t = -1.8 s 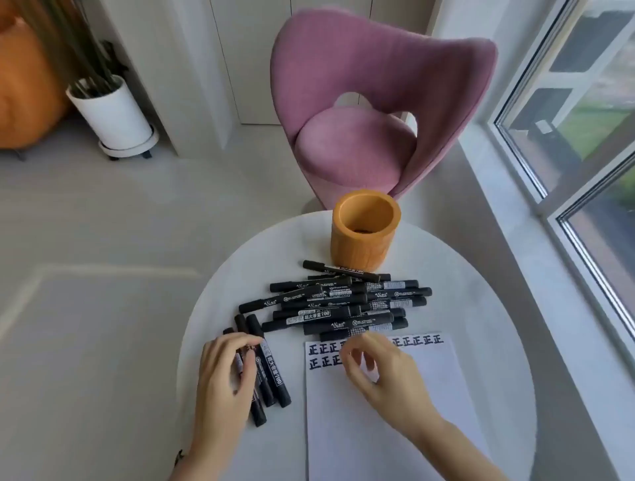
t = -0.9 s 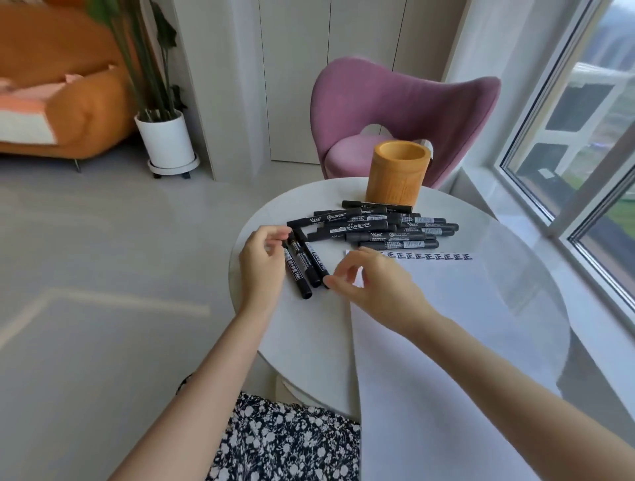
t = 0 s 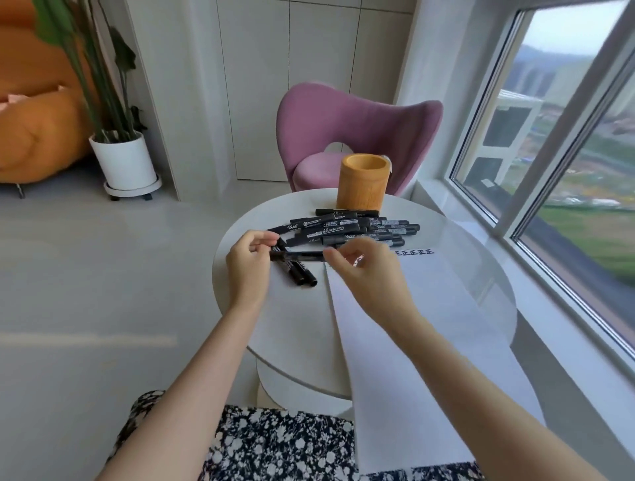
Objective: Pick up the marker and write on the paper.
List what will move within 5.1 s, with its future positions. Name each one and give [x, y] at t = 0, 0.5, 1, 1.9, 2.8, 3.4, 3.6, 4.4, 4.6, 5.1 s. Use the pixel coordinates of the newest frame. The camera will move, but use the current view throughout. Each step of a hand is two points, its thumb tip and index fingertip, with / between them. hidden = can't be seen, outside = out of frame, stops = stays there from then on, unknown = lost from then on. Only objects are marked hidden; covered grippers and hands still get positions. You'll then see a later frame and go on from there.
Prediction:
black marker: [306, 256] [342, 239] [384, 224] [411, 228] [409, 235] stops
left hand: [261, 250]/[279, 238] [337, 252]/[328, 237] [373, 236]/[378, 233] [383, 290]/[398, 278] [380, 287]/[383, 279] stops
right hand: [326, 247]/[333, 262] [379, 217]/[381, 235] [372, 217]/[388, 230] [377, 226]/[398, 235] [386, 236]/[395, 243] [388, 236]/[401, 245] [387, 236]/[396, 245] [387, 237]/[402, 244] stops

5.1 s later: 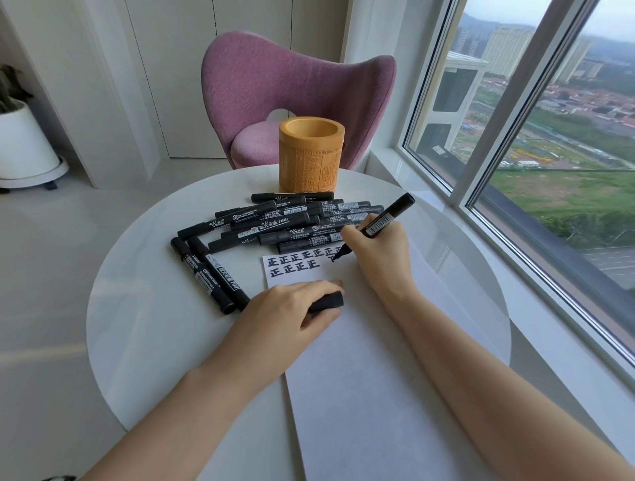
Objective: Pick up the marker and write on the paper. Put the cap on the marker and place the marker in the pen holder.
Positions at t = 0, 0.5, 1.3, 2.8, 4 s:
black marker: [375, 226] [375, 227] [376, 227] [394, 219] [372, 248]
left hand: [345, 305]/[347, 291] [343, 306]/[347, 293] [340, 306]/[346, 293] [344, 307]/[351, 292] [336, 269]/[326, 277]
right hand: [348, 230]/[371, 238] [347, 229]/[368, 239] [347, 230]/[367, 239] [353, 215]/[381, 232] [336, 254]/[360, 263]

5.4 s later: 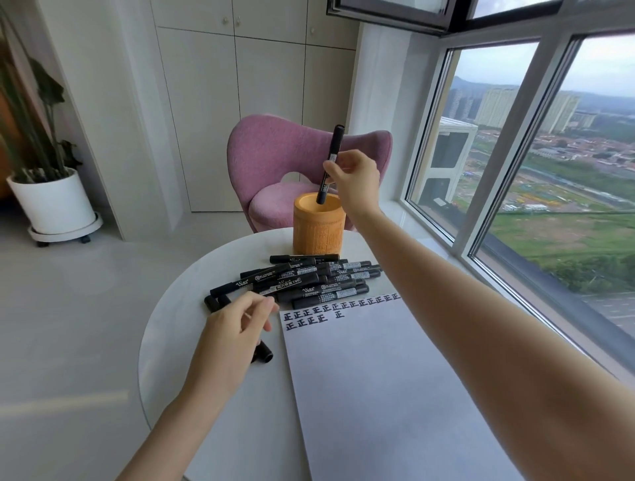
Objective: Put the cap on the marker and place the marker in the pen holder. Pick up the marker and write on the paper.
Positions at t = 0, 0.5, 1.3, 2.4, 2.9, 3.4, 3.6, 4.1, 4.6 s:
black marker: [330, 165] [312, 198] [329, 200] stops
black marker: [264, 351] [264, 351] [242, 331] [317, 318] [356, 311] [398, 296] [402, 280] [384, 287] [380, 288]
left hand: [268, 299]/[278, 314] [242, 310]/[254, 314] [234, 328]/[242, 322] [295, 317]/[292, 312] [334, 320]/[324, 335] [327, 326]/[338, 321] [342, 354]/[352, 337] [351, 371]/[354, 353] [350, 373]/[350, 359]
right hand: [328, 161]/[330, 160] [315, 195]/[325, 193] [252, 344]/[266, 340] [352, 291]/[342, 302] [342, 288]/[342, 307] [373, 282]/[396, 292] [377, 267]/[370, 276] [362, 285]/[378, 295] [357, 286]/[371, 298]

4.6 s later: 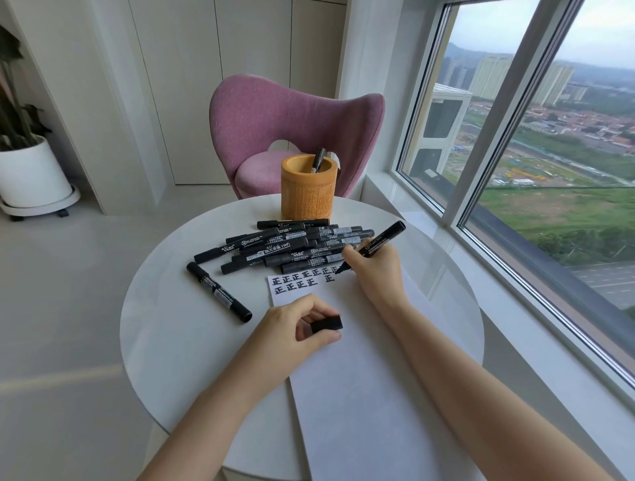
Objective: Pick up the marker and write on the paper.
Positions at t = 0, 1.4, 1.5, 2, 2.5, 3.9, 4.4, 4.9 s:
black marker: [372, 247] [372, 248] [372, 248] [373, 247] [372, 248] [374, 247] [385, 243] [383, 259]
left hand: [341, 334]/[340, 320] [340, 333]/[340, 321] [340, 333]/[340, 321] [340, 334]/[339, 321] [340, 333]/[339, 319] [339, 334]/[340, 321] [338, 330]/[340, 318] [324, 303]/[319, 286]
right hand: [347, 250]/[362, 262] [348, 253]/[361, 263] [349, 254]/[361, 263] [351, 253]/[368, 262] [348, 251]/[363, 263] [352, 254]/[365, 262] [349, 235]/[374, 252] [355, 243]/[380, 265]

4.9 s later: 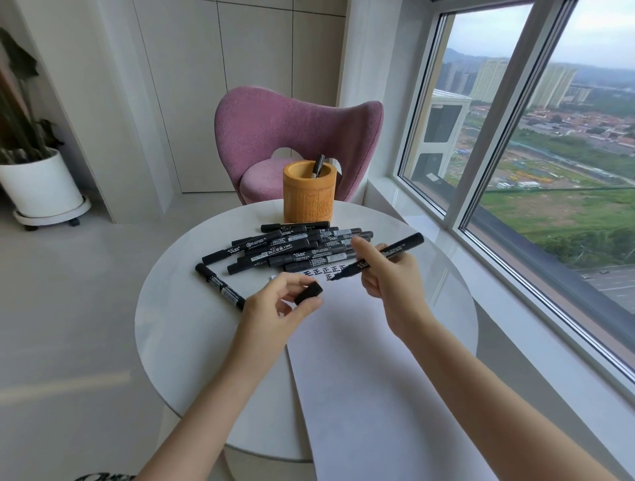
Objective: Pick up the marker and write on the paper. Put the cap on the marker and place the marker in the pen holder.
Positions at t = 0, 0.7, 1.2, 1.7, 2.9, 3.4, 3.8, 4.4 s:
black marker: [378, 256] [355, 272] [319, 256] [309, 219] [312, 164] stops
black marker: [222, 288] [222, 288] [222, 288] [222, 288] [262, 279] [287, 271] [308, 264] [333, 272]
left hand: [324, 299]/[319, 282] [335, 303]/[331, 295] [296, 269]/[301, 279] [287, 260]/[288, 278] [282, 286]/[287, 271] [297, 280]/[279, 249] [292, 282]/[291, 285] [326, 285]/[316, 305]
right hand: [352, 242]/[376, 262] [334, 265]/[359, 282] [325, 233]/[336, 287] [313, 230]/[319, 225] [311, 198]/[304, 222] [301, 255]/[303, 269] [320, 244]/[319, 264] [321, 257]/[334, 276]

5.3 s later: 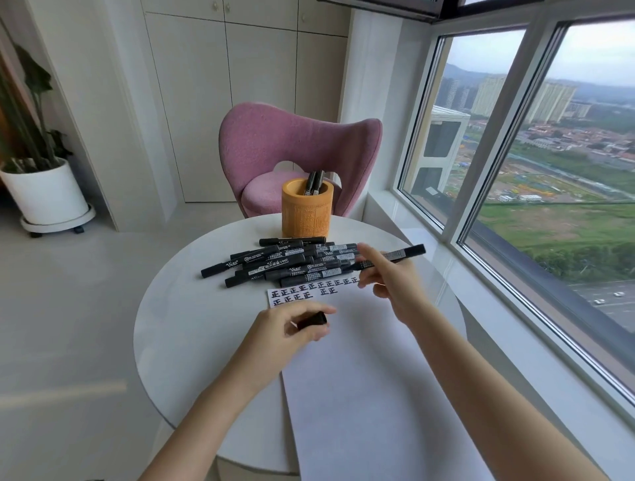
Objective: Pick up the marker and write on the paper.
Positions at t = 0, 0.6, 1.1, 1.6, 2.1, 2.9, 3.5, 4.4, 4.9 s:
black marker: [385, 258] [373, 262] stops
left hand: [327, 330]/[337, 314] [328, 340]/[322, 323] stops
right hand: [357, 246]/[355, 261] [354, 265]/[371, 275] [350, 264]/[364, 276] [351, 264]/[368, 274] [352, 265]/[370, 275] stops

